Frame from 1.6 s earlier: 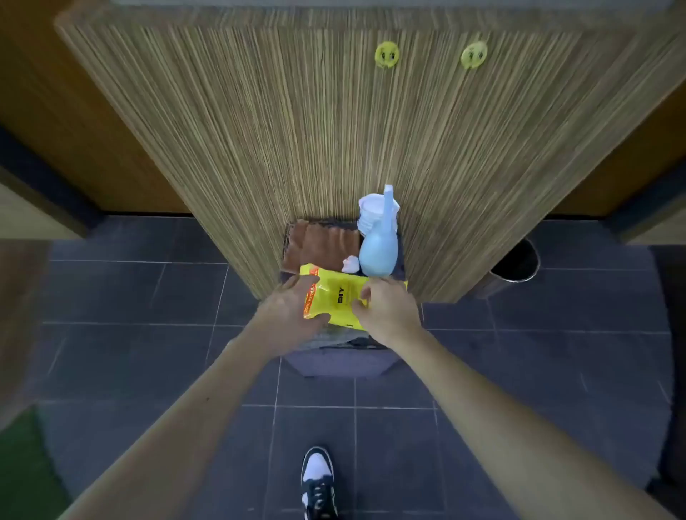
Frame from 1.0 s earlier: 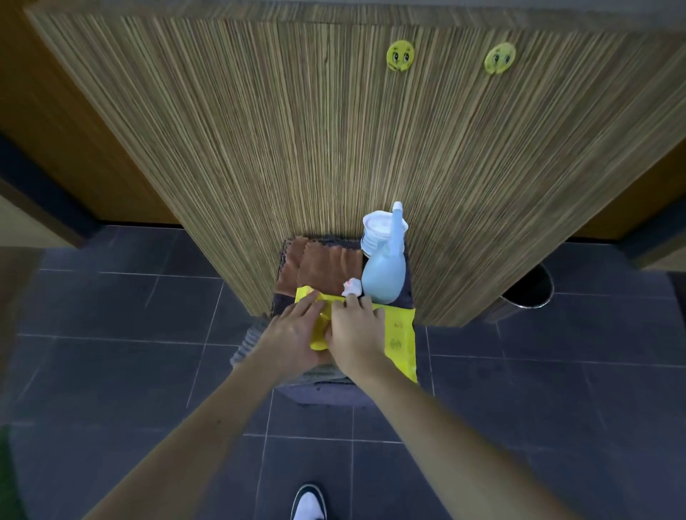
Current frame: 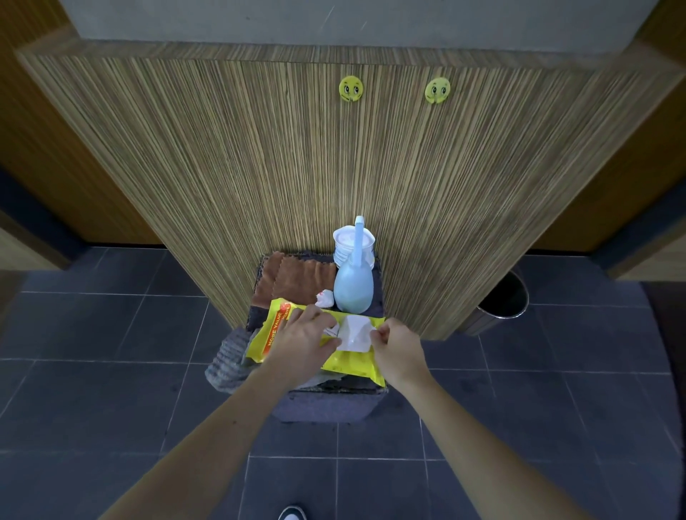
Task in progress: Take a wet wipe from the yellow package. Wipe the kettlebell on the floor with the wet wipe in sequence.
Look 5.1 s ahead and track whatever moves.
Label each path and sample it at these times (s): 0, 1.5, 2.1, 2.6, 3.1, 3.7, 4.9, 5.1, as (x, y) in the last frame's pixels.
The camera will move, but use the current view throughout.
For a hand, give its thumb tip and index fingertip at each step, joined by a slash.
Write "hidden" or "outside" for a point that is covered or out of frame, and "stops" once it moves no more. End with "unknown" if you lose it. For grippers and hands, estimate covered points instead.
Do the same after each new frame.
yellow wet wipe package: (327, 345) (318, 340) (562, 508) hidden hidden hidden hidden hidden
white wet wipe: (332, 331) (316, 297) outside hidden hidden hidden outside outside
left hand: (338, 341)/(333, 328) (308, 262)/(305, 258) outside unknown
right hand: (376, 330)/(379, 342) (310, 357)/(323, 342) outside unknown

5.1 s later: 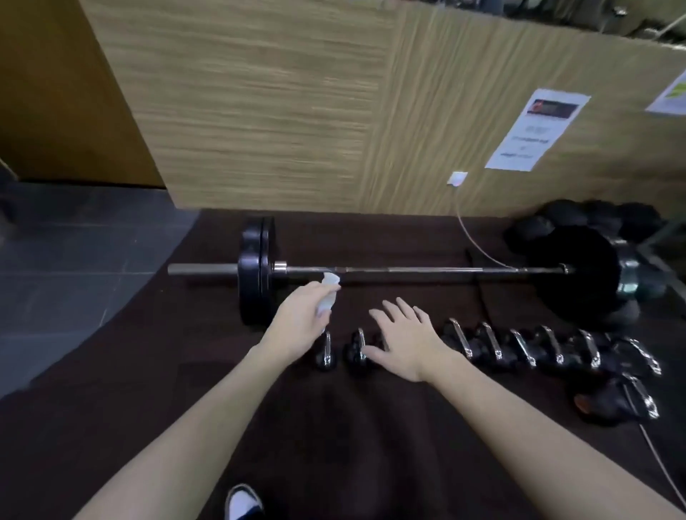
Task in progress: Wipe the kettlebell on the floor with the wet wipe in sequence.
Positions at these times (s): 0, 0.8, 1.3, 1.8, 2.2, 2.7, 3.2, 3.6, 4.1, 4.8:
white wet wipe: (328, 293) (332, 331) (335, 335) (334, 333) (334, 353) (337, 335) (333, 334) (334, 360) (334, 335) (335, 336)
left hand: (324, 313)/(338, 288) (326, 342)/(331, 340) (332, 338)/(329, 323) (332, 338)/(334, 329) (337, 369)/(340, 356) (334, 332)/(335, 330) (333, 335)/(333, 326) (332, 369)/(337, 358) (335, 338)/(337, 333) (330, 330)/(331, 339)
right hand: (363, 344)/(372, 305) (327, 377)/(337, 347) (327, 380)/(329, 349) (327, 379)/(328, 348) (328, 379)/(327, 353) (329, 381)/(329, 349) (329, 381)/(329, 349) (328, 382)/(330, 354) (328, 380)/(328, 350) (328, 379)/(328, 349)

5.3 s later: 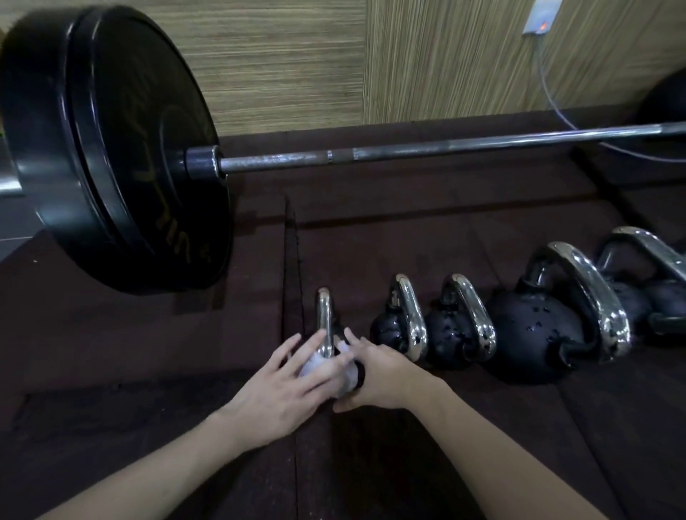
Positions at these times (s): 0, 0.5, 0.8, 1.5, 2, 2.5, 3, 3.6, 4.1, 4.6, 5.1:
white wet wipe: (332, 370) (344, 296) (353, 348) (344, 323) (339, 300) (327, 322) (326, 320) (331, 316) (331, 345) (359, 287) (420, 311)
left hand: (315, 398)/(337, 373) (328, 280)/(326, 302) (335, 365)/(346, 339) (338, 329)/(365, 313) (325, 287)/(338, 301) (325, 315)/(337, 305) (323, 323)/(340, 299) (333, 312)/(341, 312) (330, 379)/(344, 351) (362, 268)/(361, 284) (415, 277)/(416, 288)
right hand: (336, 411)/(335, 334) (334, 416)/(331, 333) (340, 420)/(342, 365) (337, 414)/(334, 343) (334, 415)/(333, 333) (334, 414)/(334, 334) (332, 415)/(333, 332) (330, 413)/(333, 332) (332, 415)/(332, 345) (399, 412)/(409, 365) (406, 401)/(419, 325)

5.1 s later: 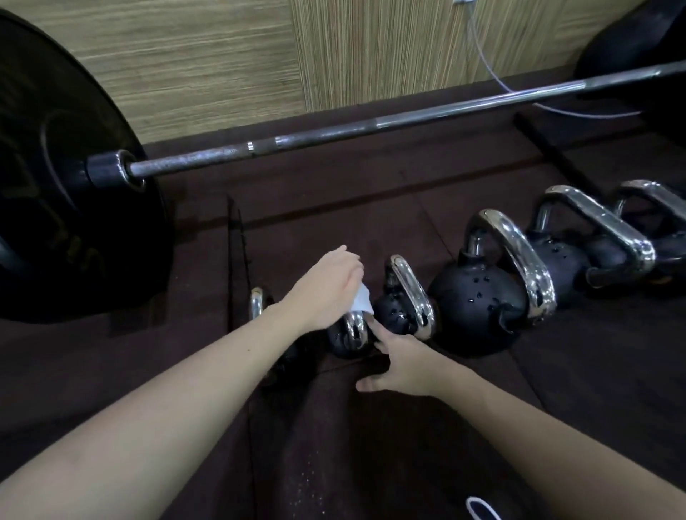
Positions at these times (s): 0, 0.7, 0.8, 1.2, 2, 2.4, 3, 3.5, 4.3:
white wet wipe: (360, 298) (359, 279) (362, 301) (358, 282) (360, 280) (365, 290) (372, 331) (365, 324) (367, 328)
left hand: (350, 264)/(355, 275) (352, 264)/(355, 269) (360, 296)/(360, 279) (354, 264)/(357, 270) (352, 273)/(353, 266) (355, 265)/(355, 282) (366, 319)/(366, 307) (367, 325)/(368, 292) (365, 322)/(369, 297)
right hand: (354, 392)/(366, 312) (355, 397)/(366, 309) (355, 397)/(361, 312) (358, 397)/(365, 306) (357, 393)/(364, 310) (356, 393)/(363, 314) (356, 392)/(358, 342) (359, 388)/(359, 330) (366, 396)/(366, 341)

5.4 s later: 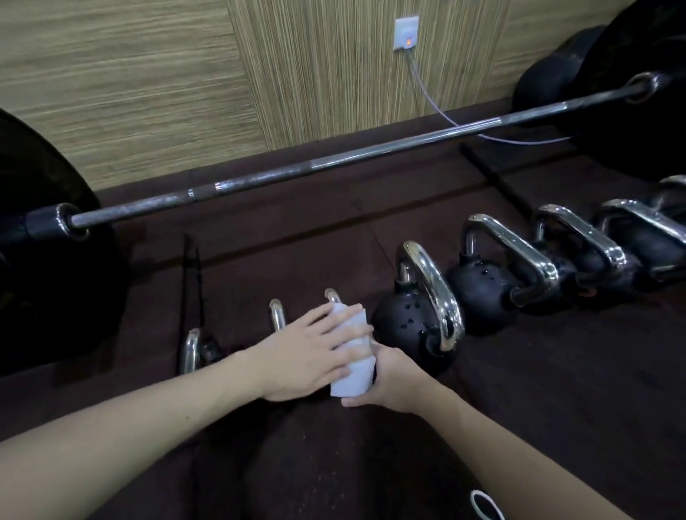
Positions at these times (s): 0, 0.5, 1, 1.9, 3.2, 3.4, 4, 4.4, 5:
white wet wipe: (353, 354) (349, 331) (358, 346) (348, 295) (353, 297) (353, 335) (355, 311) (348, 311) (438, 258)
left hand: (347, 367)/(362, 345) (337, 334)/(360, 315) (366, 351)/(361, 332) (347, 289)/(336, 306) (342, 290)/(339, 301) (362, 350)/(358, 328) (353, 313)/(338, 284) (331, 319)/(338, 295) (426, 239)/(421, 267)
right hand: (342, 405)/(351, 346) (344, 411)/(350, 344) (347, 409)/(349, 357) (343, 406)/(352, 324) (344, 407)/(353, 327) (347, 405)/(354, 368) (345, 408)/(347, 343) (384, 403)/(381, 377) (453, 388)/(447, 299)

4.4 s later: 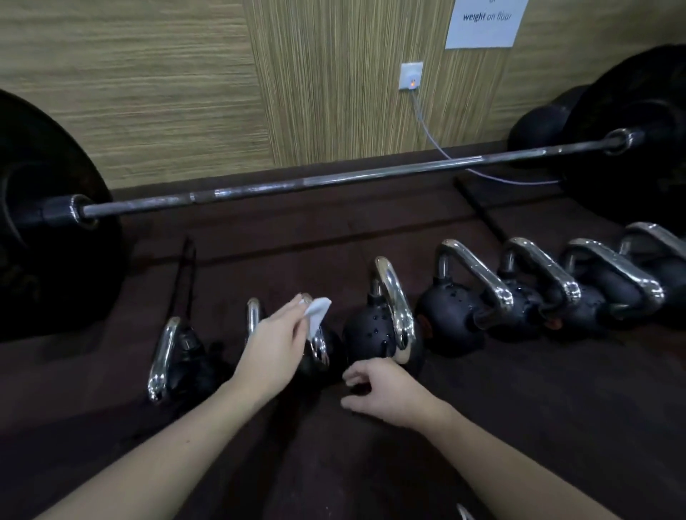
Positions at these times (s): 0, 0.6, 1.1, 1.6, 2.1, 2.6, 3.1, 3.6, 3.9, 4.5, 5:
white wet wipe: (316, 314) (400, 272) (406, 292) (402, 306) (403, 289) (404, 300) (407, 319) (382, 264) (409, 310) (408, 316) (409, 323)
left hand: (299, 319)/(309, 299) (390, 254)/(385, 279) (402, 268)/(405, 273) (410, 354)/(420, 334) (413, 284)/(410, 281) (410, 277)/(409, 293) (413, 328)/(422, 319) (402, 251)/(399, 274) (412, 292)/(416, 293) (412, 293)/(415, 301) (412, 307)/(411, 310)
right hand: (340, 405)/(343, 382) (404, 395)/(413, 314) (408, 396)/(408, 314) (408, 396)/(405, 318) (411, 392)/(407, 314) (408, 391)/(406, 314) (412, 389)/(404, 322) (411, 389)/(407, 313) stops

